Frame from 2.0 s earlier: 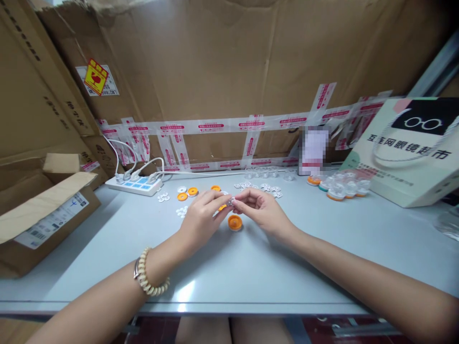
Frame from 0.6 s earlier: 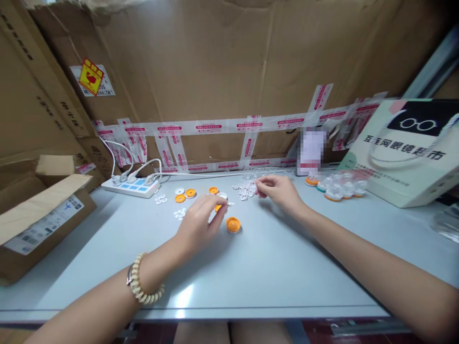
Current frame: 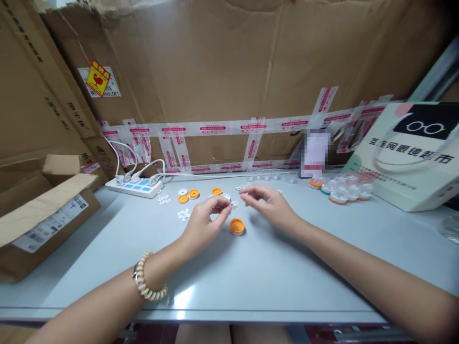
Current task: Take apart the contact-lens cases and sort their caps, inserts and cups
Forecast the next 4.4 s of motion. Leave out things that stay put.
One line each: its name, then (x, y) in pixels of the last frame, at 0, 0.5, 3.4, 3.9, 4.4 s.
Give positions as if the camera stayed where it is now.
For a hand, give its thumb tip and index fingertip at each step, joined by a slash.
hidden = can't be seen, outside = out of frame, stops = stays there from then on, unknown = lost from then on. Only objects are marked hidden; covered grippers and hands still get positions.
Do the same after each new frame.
orange round cap: (237, 226) (237, 226) (216, 193) stops
white lens basket holder: (234, 204) (256, 186) hidden hidden hidden
left hand: (231, 209)/(234, 208) (233, 210)/(233, 204) (217, 196)/(218, 187) (234, 220)/(238, 222) (234, 224)/(237, 227)
right hand: (244, 194)/(241, 195) (256, 191)/(255, 187) unknown

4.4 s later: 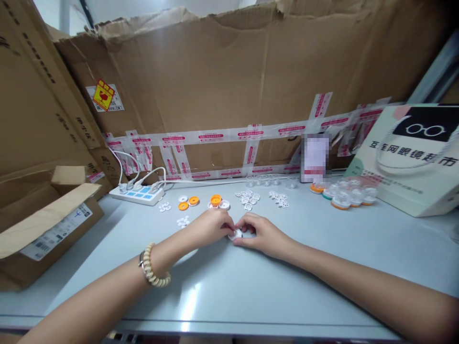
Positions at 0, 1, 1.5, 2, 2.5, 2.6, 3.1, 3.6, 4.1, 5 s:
left hand: (232, 232)/(235, 235) (170, 225)/(173, 228) (179, 225)/(184, 227) (232, 238)/(235, 240) (232, 238)/(234, 239) (232, 238)/(234, 238) (232, 231)/(231, 233) (174, 229)/(175, 231) (179, 228)/(181, 229) (229, 236)/(225, 238)
right hand: (234, 243)/(235, 233) (236, 242)/(233, 235) (236, 241)/(232, 235) (232, 243)/(228, 237) (233, 244)/(229, 241) (233, 244)/(229, 240) (232, 245)/(228, 239) stops

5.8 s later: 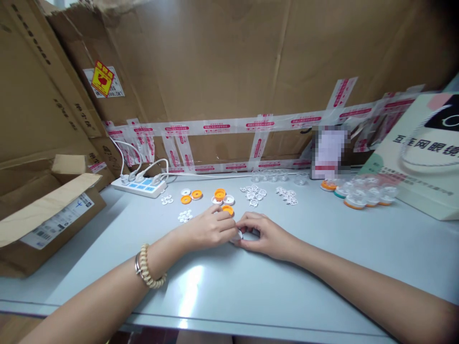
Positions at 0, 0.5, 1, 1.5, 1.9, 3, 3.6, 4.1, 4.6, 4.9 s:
white round disc insert: (239, 235) (236, 235) (236, 236) (235, 235) (235, 236) (195, 202) stops
left hand: (236, 233)/(232, 235) (158, 207)/(156, 210) (156, 216)/(154, 219) (152, 210)/(155, 211) (233, 249)/(232, 233) (196, 206)/(192, 201) (192, 201)/(190, 195) (184, 201)/(185, 192) (237, 240)/(241, 232) (237, 237)/(242, 241)
right hand: (236, 242)/(234, 235) (239, 246)/(237, 236) (237, 246)/(235, 235) (238, 245)/(234, 235) (237, 248)/(233, 233) (245, 248)/(240, 231) (244, 247)/(239, 231) (244, 248)/(239, 231) (272, 200)/(268, 198) (347, 183)/(363, 185)

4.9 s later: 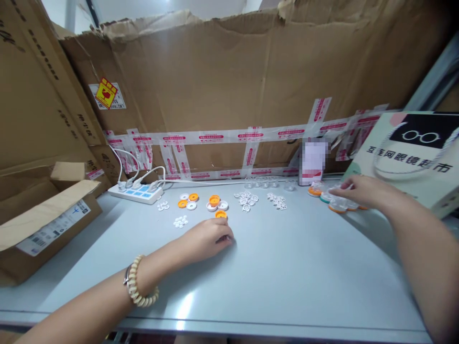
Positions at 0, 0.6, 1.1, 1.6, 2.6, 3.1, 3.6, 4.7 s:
small white gear wheel: (231, 239) (184, 217) (156, 204) (153, 196) hidden hidden hidden hidden
orange and white lens-case base: (339, 207) (288, 229) (237, 237) (233, 237) (234, 237) (232, 243) (234, 240) (232, 246)
clear plastic cup: (339, 200) (288, 219) (238, 228) (233, 228) (234, 226) (232, 233) (237, 232) (257, 183)
white lens basket holder: hidden (288, 221) (238, 230) (233, 230) (234, 228) (232, 235) stops
left hand: (228, 240)/(233, 244) (172, 198)/(173, 200) (155, 207)/(155, 206) (153, 200)/(153, 195) (240, 241)/(232, 234) (240, 252)/(232, 242) (239, 250)/(230, 248) (239, 253)/(232, 250)
right hand: (327, 189)/(341, 191) (286, 229)/(290, 223) (234, 241)/(235, 231) (233, 248)/(232, 231) (233, 241)/(242, 231) (236, 244)/(236, 233) (230, 243)/(240, 234) (257, 180)/(259, 171)

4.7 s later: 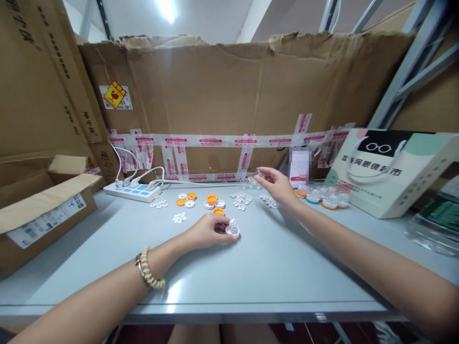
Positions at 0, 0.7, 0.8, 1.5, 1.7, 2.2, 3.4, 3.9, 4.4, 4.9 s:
clear plastic cup: (253, 180) (237, 177) hidden hidden hidden hidden hidden hidden hidden hidden
white lens basket holder: (232, 223) (232, 222) (232, 223) (232, 221) (233, 216) (239, 200) (241, 206) (238, 211) (240, 205) (233, 208)
left hand: (239, 238)/(232, 238) (238, 240)/(230, 238) (238, 239)/(231, 238) (236, 241)/(237, 235) (236, 240)/(238, 232) (236, 235)/(237, 217) (238, 210)/(244, 205) (233, 214)/(238, 210) (233, 207)/(235, 209) (226, 215)/(234, 208)
right hand: (254, 176)/(255, 170) (232, 179)/(233, 174) (234, 181)/(233, 183) (231, 229)/(231, 224) (230, 219)/(230, 217) (238, 204)/(237, 195) (243, 204)/(235, 201) (239, 210)/(230, 207) (239, 204)/(231, 203) (232, 207)/(224, 205)

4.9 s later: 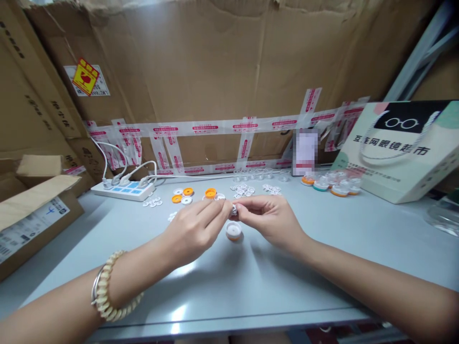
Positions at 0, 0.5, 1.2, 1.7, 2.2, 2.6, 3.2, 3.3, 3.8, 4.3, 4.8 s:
white lens basket holder: (234, 210) (233, 216) (217, 196) (226, 200) (229, 200) (231, 207) (230, 209) (231, 208) (221, 198) (219, 194) (229, 204)
small white basket lid: (235, 210) (235, 216) (250, 195) hidden hidden hidden hidden hidden hidden hidden hidden
small white basket lid: hidden hidden hidden hidden hidden (232, 207) (231, 208) (232, 208) (247, 185) (246, 188) hidden
left hand: (225, 218)/(236, 210) (229, 221)/(238, 213) (218, 199)/(223, 198) (224, 203)/(225, 201) (223, 204)/(231, 197) (224, 212)/(234, 206) (226, 212)/(233, 205) (227, 213)/(234, 205) (221, 204)/(223, 198) (221, 198)/(220, 192) (228, 207)/(233, 209)
right hand: (233, 209)/(223, 206) (230, 213)/(232, 214) (251, 193)/(250, 196) (226, 205)/(223, 203) (230, 204)/(228, 202) (232, 207)/(223, 205) (229, 205)/(227, 204) (229, 210)/(229, 207) (247, 185)/(251, 186) (246, 188)/(247, 188) (226, 207)/(220, 204)

